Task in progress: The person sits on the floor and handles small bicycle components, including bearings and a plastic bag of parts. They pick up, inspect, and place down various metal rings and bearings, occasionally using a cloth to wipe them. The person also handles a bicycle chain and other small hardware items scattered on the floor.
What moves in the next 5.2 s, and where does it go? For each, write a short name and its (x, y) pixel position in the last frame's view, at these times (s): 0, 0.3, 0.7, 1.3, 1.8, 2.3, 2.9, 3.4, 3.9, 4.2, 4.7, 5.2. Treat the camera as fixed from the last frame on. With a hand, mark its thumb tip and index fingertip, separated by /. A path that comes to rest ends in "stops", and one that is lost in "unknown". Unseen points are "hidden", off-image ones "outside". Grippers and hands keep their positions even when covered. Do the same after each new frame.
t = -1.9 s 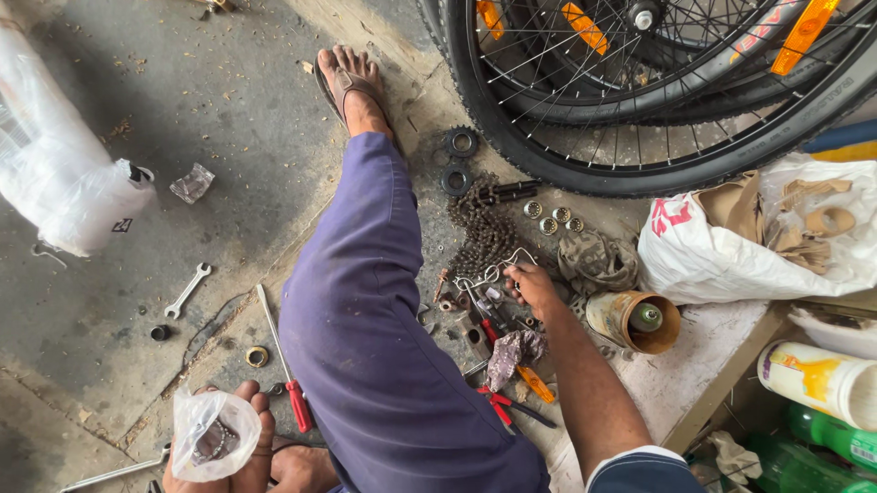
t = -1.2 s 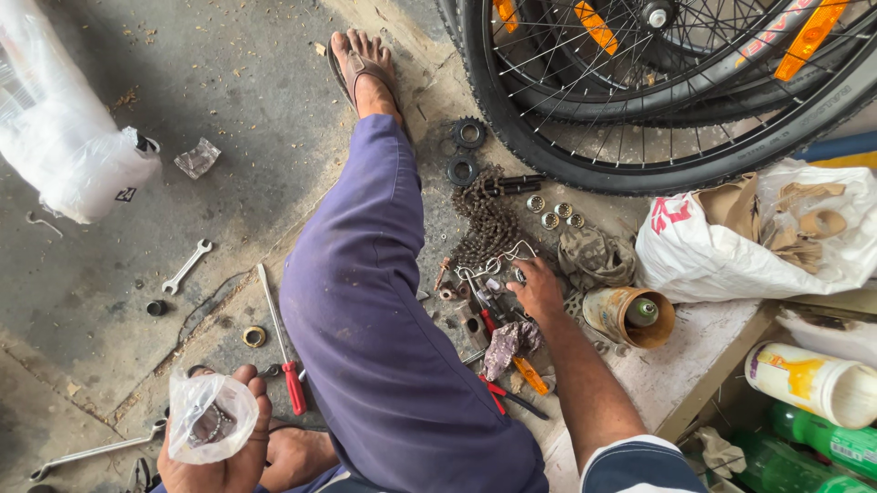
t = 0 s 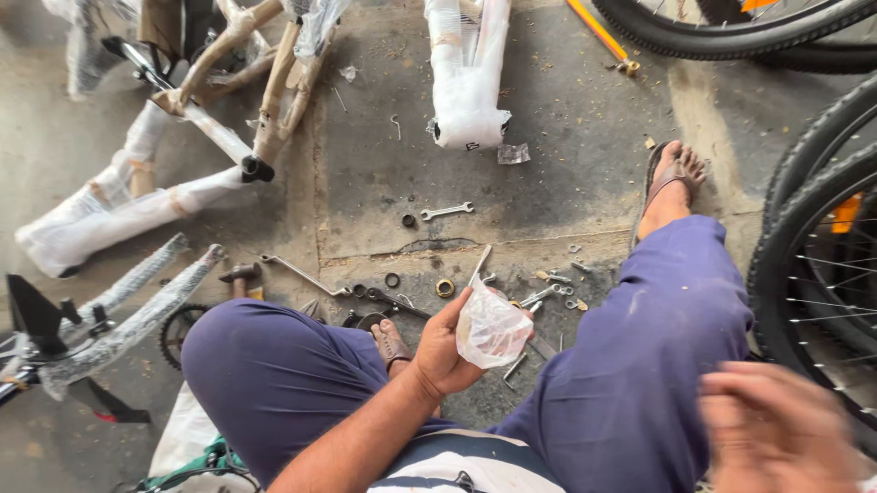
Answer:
small clear plastic parts bag: (492, 326) (493, 327) (495, 335) (506, 326) (520, 331) (550, 332) (594, 339) (581, 334) (551, 315) stops
silver caged ball bearing ring: hidden hidden hidden hidden (550, 330) (636, 308) (637, 296) (635, 294) (589, 300) (548, 324) (520, 332) (525, 336)
left hand: (466, 287)/(505, 292) (469, 291)/(506, 295) (484, 305)/(518, 305) (482, 293)/(521, 295) (503, 309)/(518, 303) (545, 308)/(554, 299) (599, 313)/(596, 311) (589, 319)/(561, 289) (566, 301)/(578, 306) (541, 325)/(544, 324) (515, 334)/(514, 326) (519, 340)/(526, 332)
right hand: (703, 385)/(720, 384) (493, 346)/(494, 324) (477, 343)/(479, 316) (541, 337)/(544, 325) (566, 331)/(565, 325) (660, 318)/(657, 308) (651, 305)/(654, 297) (653, 302)/(655, 294) (609, 307)/(609, 302) (578, 325)/(569, 318) (527, 349)/(525, 334) (531, 341)/(527, 330)

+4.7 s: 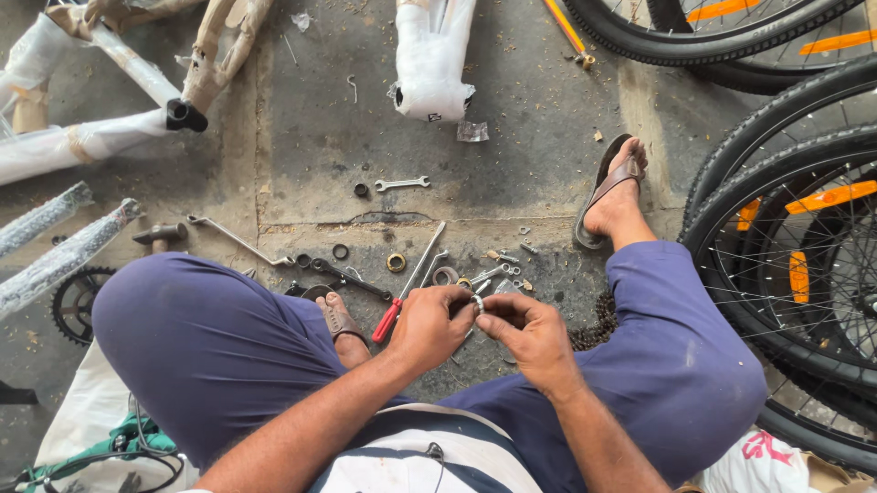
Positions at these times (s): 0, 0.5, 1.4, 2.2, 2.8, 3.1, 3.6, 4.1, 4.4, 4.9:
left hand: (473, 306)/(471, 299) (476, 312)/(483, 305) (472, 309)/(479, 306) (458, 291)/(476, 309) (463, 295)/(479, 312) stops
right hand: (483, 321)/(481, 307) (487, 314)/(483, 304) (490, 312)/(483, 305) (474, 332)/(481, 290) (467, 331)/(475, 291) (464, 331)/(471, 293) (461, 334)/(471, 294) (466, 335)/(474, 289) (463, 331)/(473, 293) (459, 333)/(469, 296)

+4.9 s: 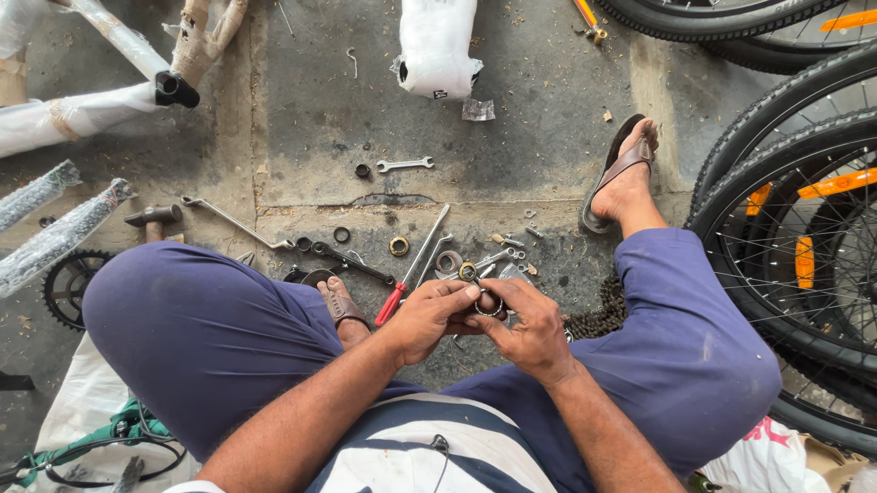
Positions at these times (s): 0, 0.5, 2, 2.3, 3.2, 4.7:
silver caged ball bearing ring: (488, 301) (487, 299) (480, 298) (482, 298) (484, 284) (553, 258)
left hand: (472, 288)/(487, 302) (470, 286)/(485, 301) (473, 282)/(482, 293) (471, 286)/(484, 290) (473, 275)/(485, 278) (471, 270)/(481, 245)
right hand: (470, 321)/(481, 283) (477, 322)/(483, 284) (506, 290)/(487, 290) (496, 304)/(488, 290) (479, 306)/(492, 262) (544, 276)/(591, 236)

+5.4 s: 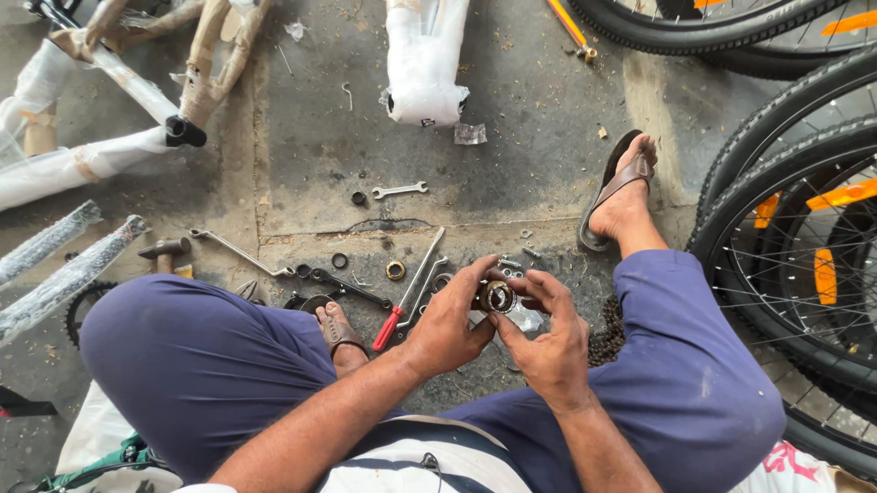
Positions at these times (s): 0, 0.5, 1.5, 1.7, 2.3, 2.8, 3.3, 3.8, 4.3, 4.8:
silver caged ball bearing ring: (500, 296) (492, 296) (493, 313) (490, 315) (489, 305) (487, 308) (491, 316) (486, 314) (473, 305) (425, 268)
brass-colored bearing cup: (497, 296) (492, 296) (493, 314) (490, 316) (489, 307) (487, 309) (490, 317) (486, 314) (472, 305) (423, 268)
left hand: (494, 320)/(491, 255) (493, 323)/(488, 255) (480, 317)/(488, 274) (478, 317)/(486, 275) (479, 311)/(487, 273) (479, 320)/(485, 276) (480, 328)/(491, 283) (478, 323)/(488, 282) (480, 332)/(477, 267) (434, 296)/(423, 217)
right hand: (494, 317)/(530, 272) (499, 320)/(529, 276) (513, 314)/(510, 298) (509, 314)/(507, 299) (508, 312)/(504, 294) (511, 309)/(505, 295) (511, 310)/(509, 303) (511, 308)/(505, 302) (505, 318)/(499, 297) (518, 305)/(519, 283)

